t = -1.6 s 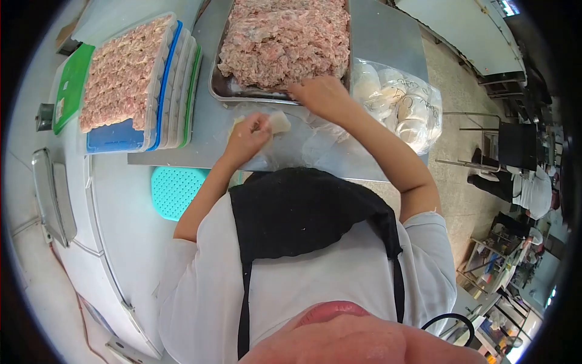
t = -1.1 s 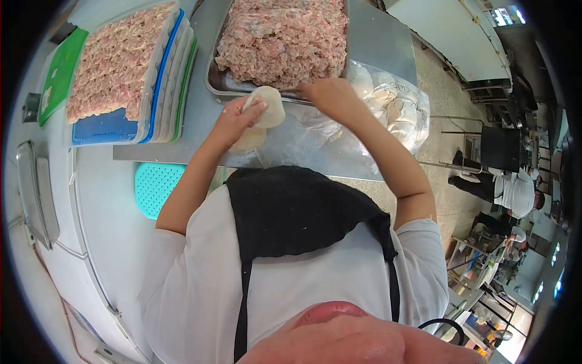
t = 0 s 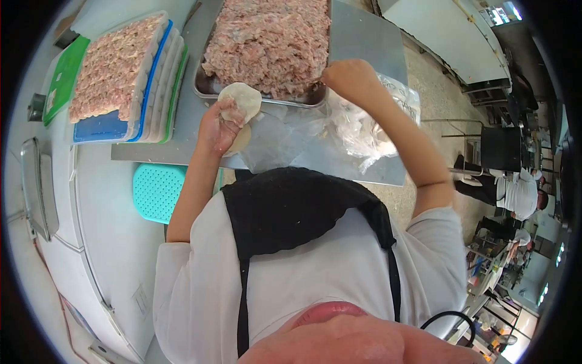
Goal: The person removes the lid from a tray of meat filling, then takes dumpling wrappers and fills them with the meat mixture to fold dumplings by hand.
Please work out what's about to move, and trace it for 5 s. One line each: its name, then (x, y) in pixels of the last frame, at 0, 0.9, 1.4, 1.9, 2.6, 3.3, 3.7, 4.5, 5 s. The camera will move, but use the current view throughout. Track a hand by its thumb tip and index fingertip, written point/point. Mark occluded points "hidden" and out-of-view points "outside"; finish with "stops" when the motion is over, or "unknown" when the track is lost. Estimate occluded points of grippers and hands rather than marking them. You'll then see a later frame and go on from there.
wooden filling spatula: (317, 84) (284, 93) (289, 100) (299, 96) (313, 92) (309, 89) (271, 90) (274, 96) (249, 88)
round dumpling wrapper: (240, 102) (220, 80) (229, 78) (227, 87) (212, 86) (210, 81) (199, 93) (215, 121) (176, 101)
left hand: (227, 97)/(231, 97) (197, 65)/(211, 66) (210, 64)/(230, 64) (205, 72)/(224, 75) (188, 76)/(200, 83) (188, 71)/(197, 75) (182, 84)/(191, 92) (197, 109)/(205, 116) (153, 100)/(163, 101)
right hand: (331, 82)/(336, 83) (302, 91)/(310, 95) (309, 102)/(311, 102) (318, 94)/(320, 95) (324, 91)/(326, 92) (319, 91)/(322, 92) (289, 87)/(298, 91) (293, 92)/(297, 95) (267, 83)/(275, 86)

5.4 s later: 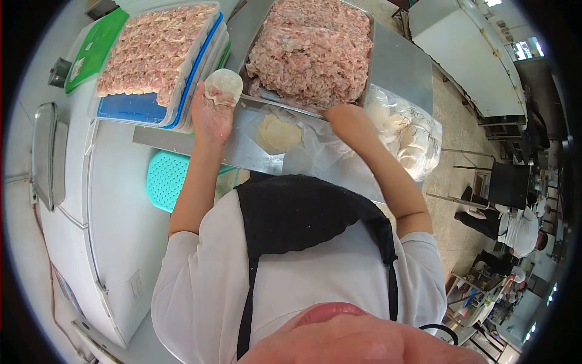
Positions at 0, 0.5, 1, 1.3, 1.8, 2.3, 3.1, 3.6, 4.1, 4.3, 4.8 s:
wooden filling spatula: (311, 110) (272, 96) (305, 81) (357, 103) (333, 115) (337, 97) (357, 101) (354, 94) (369, 94) (365, 91) (364, 98)
round dumpling wrapper: (223, 87) (213, 96) (282, 68) (271, 75) (259, 74) (279, 79) (310, 70) (307, 72) (311, 86) (327, 92) (328, 87)
left hand: (199, 80)/(208, 83) (190, 88)/(200, 93) (247, 53)/(281, 55) (236, 58)/(271, 54) (228, 59)/(254, 54) (251, 58)/(277, 57) (315, 76)/(316, 50) (323, 85)/(321, 79) (324, 100)/(325, 65) (338, 108)/(343, 84) (342, 104)/(338, 77)
right hand: (335, 113)/(336, 115) (285, 99)/(289, 100) (319, 88)/(318, 88) (360, 92)/(363, 93) (346, 116)/(355, 118) (351, 105)/(349, 113) (379, 104)/(372, 99) (368, 108)/(367, 96) (388, 113)/(383, 97) (389, 113)/(386, 95) (387, 111)/(384, 100)

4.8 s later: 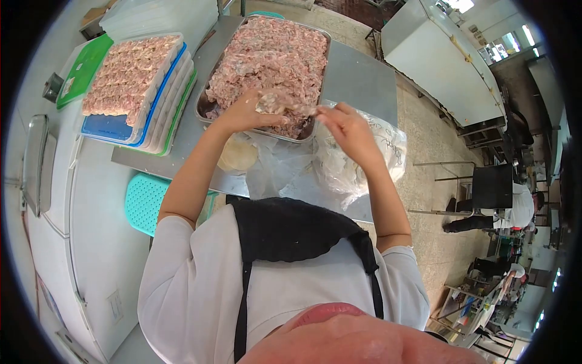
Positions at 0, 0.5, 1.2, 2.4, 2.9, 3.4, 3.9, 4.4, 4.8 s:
wooden filling spatula: (300, 108) (291, 107) (287, 130) (238, 128) (222, 128) (228, 128) (261, 120) (284, 135) (288, 135)
round dumpling wrapper: (270, 104) (256, 102) (250, 116) (125, 132) (130, 133) stops
round dumpling wrapper: hidden hidden hidden hidden hidden hidden (225, 156) (242, 157) (226, 145)
left hand: (281, 117)/(278, 93) (271, 111)/(269, 95) (262, 128)/(261, 104) (119, 131)/(128, 93) (120, 129)/(127, 98) (107, 118)/(113, 90) (110, 117)/(111, 91) (238, 154)/(244, 147) (222, 141)/(221, 139)
right hand: (324, 117)/(322, 107) (309, 119)/(309, 111) (312, 136)/(313, 123) (241, 145)/(243, 137) (228, 149)/(233, 141) (231, 150)/(237, 141) (280, 129)/(285, 125) (305, 134)/(308, 134) (309, 134)/(312, 135)

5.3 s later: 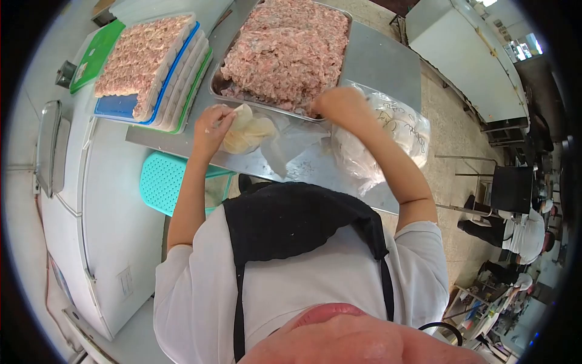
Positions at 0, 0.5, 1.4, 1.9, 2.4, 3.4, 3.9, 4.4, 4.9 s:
wooden filling spatula: (305, 111) (289, 103) (261, 90) (255, 87) (284, 82) (308, 92) (314, 89) (315, 85) (295, 95)
round dumpling wrapper: (241, 116) (220, 106) (207, 114) (207, 113) (234, 69) (270, 78) (268, 76) (276, 80) (257, 80)
left hand: (233, 111)/(230, 111) (209, 96)/(217, 98) (201, 115)/(205, 104) (192, 99)/(205, 96) (214, 47)/(242, 38) (288, 90)/(291, 76) (284, 87)/(274, 70) (284, 94)/(284, 71) (272, 92)/(271, 72)
right hand: (318, 105)/(323, 105) (295, 73)/(304, 75) (263, 85)/(274, 89) (262, 86)/(265, 94) (295, 89)/(296, 81) (320, 98)/(313, 92) (330, 91)/(330, 85) (333, 91)/(329, 83) (317, 99)/(316, 88)

